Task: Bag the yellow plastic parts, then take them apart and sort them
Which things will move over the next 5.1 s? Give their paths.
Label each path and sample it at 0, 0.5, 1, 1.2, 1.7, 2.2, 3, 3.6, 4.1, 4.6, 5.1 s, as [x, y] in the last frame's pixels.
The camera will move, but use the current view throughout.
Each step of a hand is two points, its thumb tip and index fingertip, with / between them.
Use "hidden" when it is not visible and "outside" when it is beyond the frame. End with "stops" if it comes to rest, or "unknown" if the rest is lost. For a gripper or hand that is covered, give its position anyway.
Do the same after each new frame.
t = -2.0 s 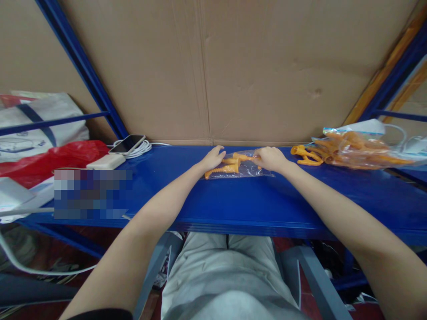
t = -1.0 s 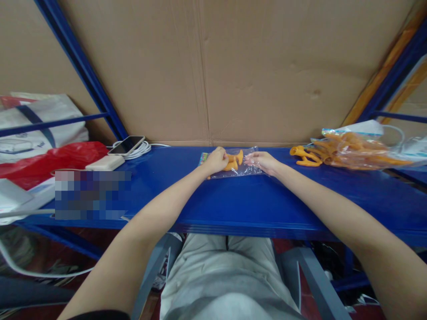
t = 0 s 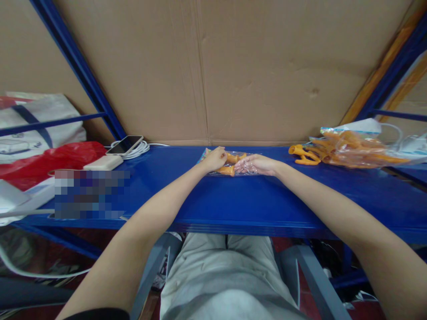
yellow T-shaped plastic part: [302, 152] [302, 152] [299, 150] [282, 144] [247, 163] [246, 159] [237, 161] [234, 162] [232, 160] hidden hidden
yellow T-shaped plastic part: [306, 160] [306, 160] [306, 160] [306, 160] [306, 160] [306, 160] [306, 160] [306, 160] [306, 160] [306, 160] [292, 156]
left hand: [225, 155]/[227, 158] [225, 158]/[225, 161] [221, 157]/[222, 156] [221, 157]/[224, 154] [219, 149]/[223, 148] [219, 148]/[221, 148] [212, 145]/[214, 148] [216, 152]/[220, 152] [216, 153]/[221, 152] [218, 153]/[222, 153] [216, 155]/[219, 155]
right hand: [240, 167]/[234, 165] [248, 156]/[241, 154] [296, 154]/[294, 150] [280, 146]/[275, 141] [246, 167]/[241, 164] [243, 165]/[238, 159] [242, 161]/[249, 167] [244, 163]/[240, 159] [243, 161]/[242, 159] [243, 159]/[242, 155] [280, 144]/[277, 145]

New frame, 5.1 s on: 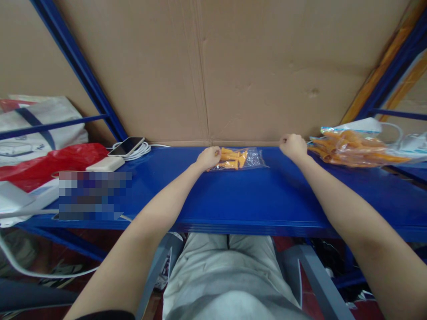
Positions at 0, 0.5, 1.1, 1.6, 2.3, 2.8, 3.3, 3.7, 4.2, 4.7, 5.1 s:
clear plastic bag with colorful header: [237, 158] [233, 157] [235, 157] [238, 157] [242, 159] [243, 159] [240, 160] [241, 159] [237, 166] [238, 171] [235, 171]
yellow T-shaped plastic part: [293, 155] [287, 155] [255, 157] [255, 158] [252, 161] [247, 161] hidden hidden hidden hidden hidden
left hand: [217, 155]/[220, 155] [211, 154]/[215, 153] [213, 156]/[218, 154] [220, 154]/[223, 154] [230, 155]/[233, 157] [229, 148]/[232, 144] [224, 149]/[228, 147] [224, 152]/[226, 157] [220, 148]/[221, 156] [220, 150]/[220, 153] [221, 151]/[220, 151]
right hand: [281, 144]/[278, 145] [289, 156]/[287, 156] [256, 159]/[252, 159] [256, 160]/[252, 159] [252, 159]/[250, 160] [250, 158]/[259, 160] [245, 162]/[251, 164] [250, 150]/[253, 161] [258, 151]/[258, 152] [255, 152]/[259, 159] [253, 151]/[255, 150]

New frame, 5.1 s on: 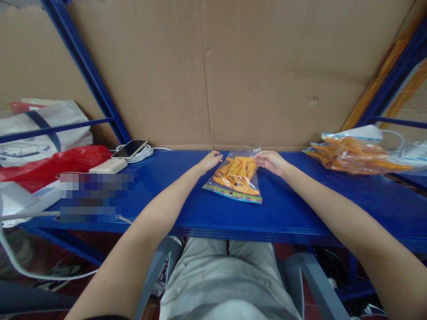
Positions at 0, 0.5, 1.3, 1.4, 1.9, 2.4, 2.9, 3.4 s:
clear plastic bag with colorful header: [236, 175] [234, 177] [238, 182] [237, 182] [235, 182] [235, 179] [234, 180] [236, 184]
left hand: [222, 155]/[222, 155] [221, 156]/[221, 156] [224, 160]/[225, 159] [223, 160]/[225, 158] [217, 166]/[219, 165] [218, 164]/[218, 168] [219, 161]/[219, 164] [223, 158]/[228, 160]
right hand: [254, 156]/[256, 155] [253, 156]/[255, 155] [250, 163]/[249, 161] [249, 165]/[247, 160] [253, 168]/[255, 165] [259, 168]/[258, 171] [244, 162]/[253, 170] [248, 170]/[247, 166]

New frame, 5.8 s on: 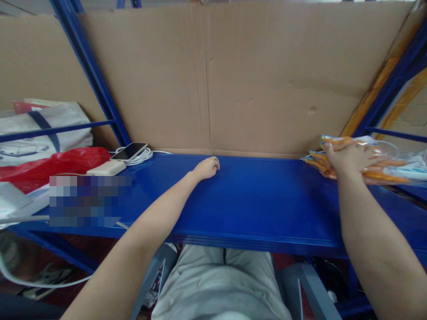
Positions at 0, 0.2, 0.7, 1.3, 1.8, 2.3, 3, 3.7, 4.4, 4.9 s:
left hand: [213, 167]/[218, 172] [213, 167]/[219, 172] [204, 161]/[204, 157] [156, 169]/[146, 162] [161, 165]/[150, 159] [209, 165]/[207, 159] [209, 170]/[207, 164] stops
right hand: [327, 145]/[348, 143] [329, 143]/[338, 136] [262, 167]/[259, 165] [265, 167]/[262, 166] [266, 167]/[263, 165] [265, 167]/[262, 165] [265, 169]/[262, 167] [328, 146]/[312, 142] unknown

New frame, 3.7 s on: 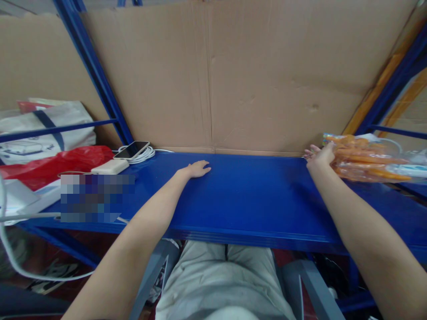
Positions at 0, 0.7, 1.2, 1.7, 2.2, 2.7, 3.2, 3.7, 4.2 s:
clear plastic bag with colorful header: hidden hidden [340, 163] [318, 154] [246, 161] [240, 165] [238, 166] [241, 166] [244, 162]
bunch of yellow plastic parts: hidden hidden hidden [319, 156] [239, 163] [237, 168] [237, 169] [239, 168] [240, 164]
left hand: [210, 168]/[208, 162] [210, 168]/[208, 162] [210, 168]/[209, 162] [210, 168]/[209, 163] [211, 168]/[209, 163] [211, 169]/[210, 163] [215, 170]/[220, 160] [216, 170]/[224, 169] [221, 162]/[225, 162]

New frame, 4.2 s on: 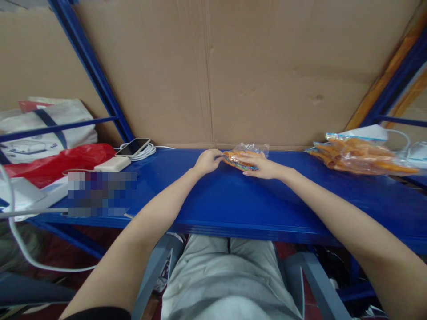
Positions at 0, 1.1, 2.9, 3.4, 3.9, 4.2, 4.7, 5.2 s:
clear plastic bag with colorful header: [245, 157] [244, 150] [253, 135] [253, 135] [259, 141] [257, 131] [258, 127] [257, 126]
bunch of yellow plastic parts: [242, 159] [244, 151] [249, 143] [248, 142] [256, 148] [252, 144] [253, 149] [253, 159]
left hand: [222, 157]/[225, 158] [227, 157]/[229, 153] [241, 131]/[244, 132] [242, 136]/[244, 133] [245, 141]/[248, 144] [243, 134]/[246, 136] [245, 125]/[241, 127] [242, 119]/[237, 120]
right hand: [241, 173]/[231, 160] [261, 149]/[258, 153] [264, 124]/[266, 125] [268, 124]/[268, 126] [266, 133]/[268, 134] [268, 117]/[268, 118] [272, 108]/[270, 114] [270, 101]/[270, 106]

